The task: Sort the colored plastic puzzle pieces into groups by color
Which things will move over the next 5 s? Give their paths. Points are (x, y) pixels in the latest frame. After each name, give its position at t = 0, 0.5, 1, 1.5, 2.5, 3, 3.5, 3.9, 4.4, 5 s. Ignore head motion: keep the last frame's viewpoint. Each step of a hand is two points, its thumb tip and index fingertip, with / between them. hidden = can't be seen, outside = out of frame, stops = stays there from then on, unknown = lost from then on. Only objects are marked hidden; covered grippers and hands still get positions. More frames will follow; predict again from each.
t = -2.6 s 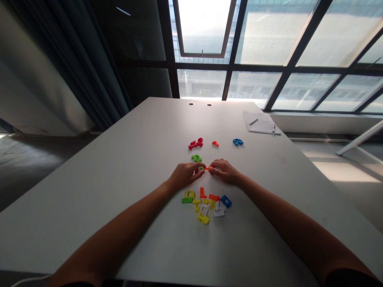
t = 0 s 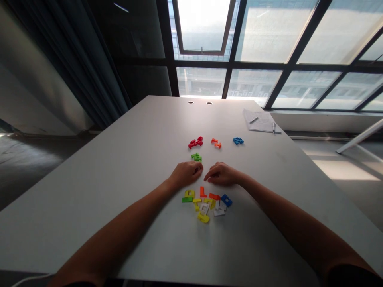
orange L-shaped puzzle piece: (203, 192) (204, 175) (206, 166) (206, 165) (218, 153) (216, 147) (216, 147) hidden hidden hidden
orange rectangular puzzle piece: (214, 196) (214, 196) (214, 196) (214, 196) (214, 196) (214, 196) (209, 182) (209, 172) (207, 168) (207, 167)
right hand: (209, 180)/(205, 182) (209, 175)/(206, 173) (210, 168)/(208, 166) (209, 169)/(208, 166) (220, 156)/(218, 154) (214, 167)/(212, 166) (213, 182)/(207, 181) (210, 174)/(206, 167) (210, 171)/(209, 169) (210, 169)/(209, 165)

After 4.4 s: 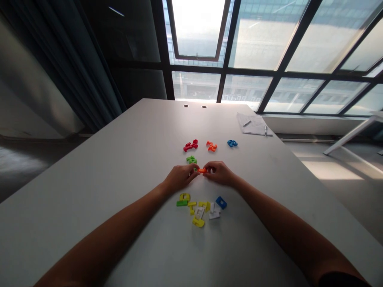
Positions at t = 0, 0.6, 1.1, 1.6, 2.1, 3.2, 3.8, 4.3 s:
orange rectangular puzzle piece: (202, 171) (202, 170) (215, 158) (212, 149) stops
yellow notched puzzle piece: (205, 205) (205, 205) (205, 205) (205, 205) (205, 205) (206, 179) (204, 168) (204, 168)
left hand: (199, 173)/(198, 170) (199, 172)/(197, 170) (199, 174)/(199, 172) (199, 174)/(200, 175) (200, 176)/(193, 180) (204, 183)/(203, 176) (202, 172)/(202, 168) (202, 170)/(201, 168)
right hand: (205, 174)/(204, 172) (205, 172)/(204, 168) (219, 159)/(218, 159) (213, 162)/(211, 154) (213, 202)/(201, 197) (207, 178)/(206, 176) (207, 171)/(204, 166) (206, 172)/(204, 166)

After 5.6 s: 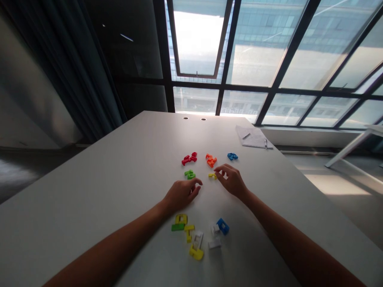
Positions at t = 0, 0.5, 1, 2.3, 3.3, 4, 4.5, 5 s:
yellow puzzle piece with cutout: (181, 218) (189, 214) (206, 189) (207, 190) (213, 178) stops
yellow T-shaped puzzle piece: (189, 231) (189, 231) (189, 231) (189, 231) (189, 231) (189, 231) (209, 201) (206, 195)
left hand: (199, 188)/(202, 186) (197, 185)/(199, 184) (202, 195)/(205, 185) (204, 194)/(203, 188) (201, 192)/(203, 191) (200, 193)/(203, 193) (201, 193)/(203, 193) (204, 201)/(205, 191)
right hand: (216, 172)/(213, 172) (197, 219)/(189, 219) (209, 192)/(208, 185) (211, 195)/(211, 188) (213, 197)/(210, 198) (196, 227)/(190, 223) (213, 199)/(207, 199) (208, 193)/(206, 189)

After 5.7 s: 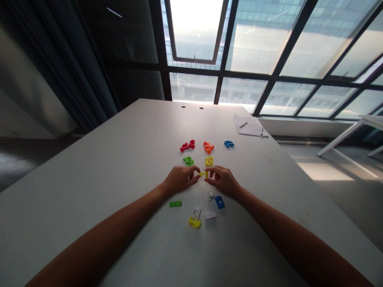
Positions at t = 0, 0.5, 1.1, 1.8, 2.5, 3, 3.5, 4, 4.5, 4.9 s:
yellow T-shaped puzzle piece: (203, 174) (203, 173) (215, 166) stops
small white puzzle piece: (211, 195) (211, 195) (211, 195) (211, 195) (205, 175) (203, 175) (204, 175) (218, 162) (230, 157) (230, 160)
right hand: (205, 179)/(204, 171) (207, 179)/(205, 171) (219, 169)/(217, 164) (221, 166)/(217, 160) (206, 177)/(206, 172) (204, 179)/(205, 173) (205, 177)/(209, 173) (220, 162)/(222, 161) (231, 159)/(229, 155) (201, 213)/(191, 210)

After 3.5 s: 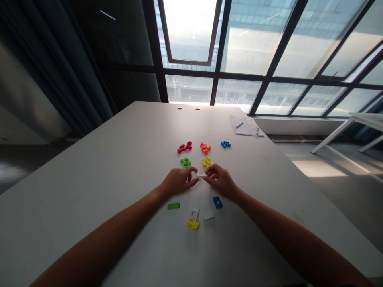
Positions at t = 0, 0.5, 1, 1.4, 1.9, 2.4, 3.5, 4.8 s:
small white puzzle piece: (201, 175) (215, 162) (227, 157) stops
white puzzle piece with cutout: (194, 214) (194, 214) (194, 214) (194, 214) (201, 178) (200, 177) (200, 176) (229, 157)
left hand: (198, 179)/(197, 173) (196, 176)/(197, 172) (193, 176)/(198, 177) (194, 177)/(199, 177) (196, 180)/(200, 176) (199, 182)/(199, 175) (199, 182)/(197, 176) (196, 180)/(197, 181)
right hand: (203, 178)/(207, 173) (217, 162)/(219, 161) (228, 159)/(226, 155) (199, 213)/(189, 211) (205, 181)/(203, 175) (203, 182)/(202, 173) (205, 180)/(206, 174) (233, 158)/(233, 156)

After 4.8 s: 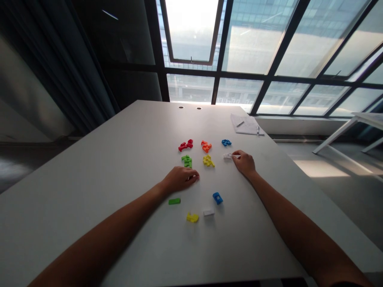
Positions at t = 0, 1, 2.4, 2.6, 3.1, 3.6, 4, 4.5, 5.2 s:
white rectangular puzzle piece: (208, 212) (204, 179) (202, 175) (202, 174) (228, 151) (229, 156) stops
blue puzzle piece with hole: (218, 198) (218, 198) (218, 198) (218, 198) (218, 198) (218, 198) (218, 198) (207, 176) (202, 176)
right hand: (233, 157)/(233, 155) (208, 182)/(206, 180) (205, 179)/(206, 175) (205, 179)/(206, 175) (230, 152)/(231, 151) (237, 153)/(236, 155) (211, 183)/(213, 181) (210, 179)/(204, 171) (207, 178)/(204, 169)

